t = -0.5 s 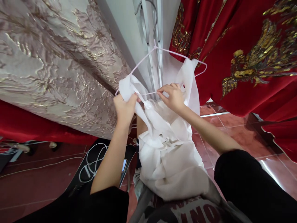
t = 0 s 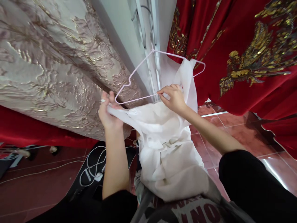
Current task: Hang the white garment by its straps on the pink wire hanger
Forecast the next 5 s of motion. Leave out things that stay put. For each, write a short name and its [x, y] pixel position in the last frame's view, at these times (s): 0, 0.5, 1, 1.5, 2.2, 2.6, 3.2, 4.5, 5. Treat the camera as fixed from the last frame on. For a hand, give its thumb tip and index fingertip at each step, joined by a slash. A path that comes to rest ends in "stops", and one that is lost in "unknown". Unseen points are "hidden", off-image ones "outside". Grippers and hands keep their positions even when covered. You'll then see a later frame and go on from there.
pink wire hanger: [157, 73] [147, 74] [149, 75] [153, 71] [159, 73] [157, 74] [152, 73] [153, 71] [155, 73]
left hand: [106, 97]/[106, 93] [115, 95]/[128, 101] [113, 97]/[128, 103] [132, 111]/[136, 108] [115, 111]/[117, 108] [132, 82]/[133, 89] [126, 84]/[118, 91] [127, 92]/[121, 86] [138, 105]/[134, 105]
right hand: [160, 95]/[157, 96] [176, 85]/[182, 76] [206, 55]/[205, 66] [168, 92]/[167, 81] [168, 92]/[173, 86] [166, 94]/[171, 91] [187, 84]/[187, 84] [175, 58]/[178, 68] [159, 97]/[153, 96]

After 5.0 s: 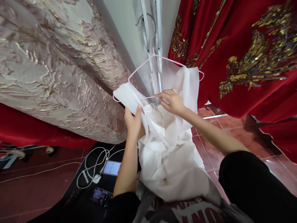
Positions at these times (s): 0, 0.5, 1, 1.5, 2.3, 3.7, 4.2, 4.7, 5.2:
white garment with straps: [166, 141] [168, 142] [167, 141] [167, 141] [172, 144] [173, 146] [169, 144] [168, 143] [168, 140]
pink wire hanger: [157, 76] [157, 77] [157, 76] [157, 76] [149, 79] [159, 77] [163, 78] [162, 77] [156, 76]
left hand: [140, 107]/[136, 106] [143, 104]/[139, 104] [141, 100]/[137, 101] [143, 96]/[140, 92] [144, 101]/[144, 100] [157, 104]/[155, 100] [125, 109]/[124, 111] [142, 83]/[142, 82] [132, 82]/[124, 94]
right hand: [161, 99]/[155, 98] [163, 100]/[155, 99] [163, 101]/[155, 99] [164, 100]/[156, 99] [163, 104]/[154, 98] [165, 99]/[168, 81] [167, 95]/[169, 80] [163, 97]/[167, 83] [187, 92]/[188, 92]

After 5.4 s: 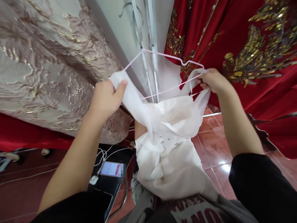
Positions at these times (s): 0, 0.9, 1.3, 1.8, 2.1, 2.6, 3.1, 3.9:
right hand: [194, 79]/[197, 79] [175, 78]/[179, 68] [161, 99]/[158, 100] [164, 104]/[161, 105] [164, 105]/[161, 106] [165, 104]/[161, 107] [179, 95]/[179, 90] [200, 68]/[201, 71]

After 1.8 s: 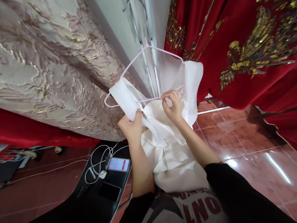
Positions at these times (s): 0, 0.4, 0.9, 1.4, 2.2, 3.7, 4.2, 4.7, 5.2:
pink wire hanger: [150, 72] [150, 73] [150, 72] [148, 73] [150, 72] [148, 72] [159, 70] [149, 69] [148, 71]
left hand: [140, 109]/[140, 113] [137, 111]/[137, 109] [90, 106]/[94, 100] [132, 103]/[132, 104] [135, 104]/[135, 105] [128, 100]/[130, 99] [93, 86]/[108, 89] [123, 81]/[120, 88] [118, 74]/[107, 89]
right hand: [166, 100]/[163, 100] [166, 100]/[163, 101] [166, 100]/[163, 103] [181, 89]/[181, 84] [202, 59]/[203, 63] [163, 86]/[166, 81] [166, 86]/[170, 81] [168, 96]/[165, 85] [198, 64]/[205, 59]

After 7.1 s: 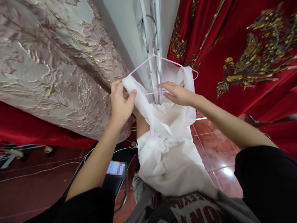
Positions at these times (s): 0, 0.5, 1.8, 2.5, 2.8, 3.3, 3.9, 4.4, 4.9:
pink wire hanger: [156, 75] [159, 77] [156, 78] [155, 78] [148, 79] [151, 78] [152, 78] [159, 78] [160, 78]
left hand: [136, 92]/[131, 86] [139, 102]/[132, 96] [141, 101]/[132, 92] [113, 101]/[118, 100] [128, 97]/[133, 102] [133, 100]/[137, 104] [133, 99]/[138, 103] [145, 112]/[142, 109] [115, 87]/[98, 80]
right hand: [164, 94]/[157, 90] [164, 99]/[160, 99] [159, 99]/[159, 101] [162, 99]/[159, 99] [171, 99]/[168, 90] [187, 79]/[189, 87] [201, 81]/[201, 77] [168, 93]/[168, 96] [169, 95]/[169, 94]

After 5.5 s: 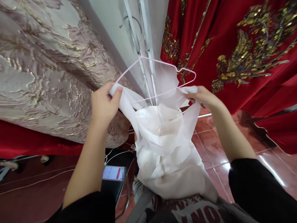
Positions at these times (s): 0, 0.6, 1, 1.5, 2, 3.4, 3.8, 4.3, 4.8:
pink wire hanger: [148, 77] [146, 79] [152, 76] [152, 75] [153, 77] [145, 81] [142, 82] [144, 81] [146, 81]
left hand: [121, 90]/[120, 91] [119, 91]/[120, 90] [121, 107]/[115, 105] [140, 101]/[135, 99] [136, 107]/[135, 102] [131, 108]/[131, 107] stops
right hand: [182, 96]/[187, 96] [175, 75]/[183, 77] [171, 88]/[173, 80] [153, 99]/[148, 93] [154, 99]/[156, 102] [155, 111]/[153, 109] [181, 92]/[187, 83] [173, 86]/[178, 88] [204, 81]/[204, 83]

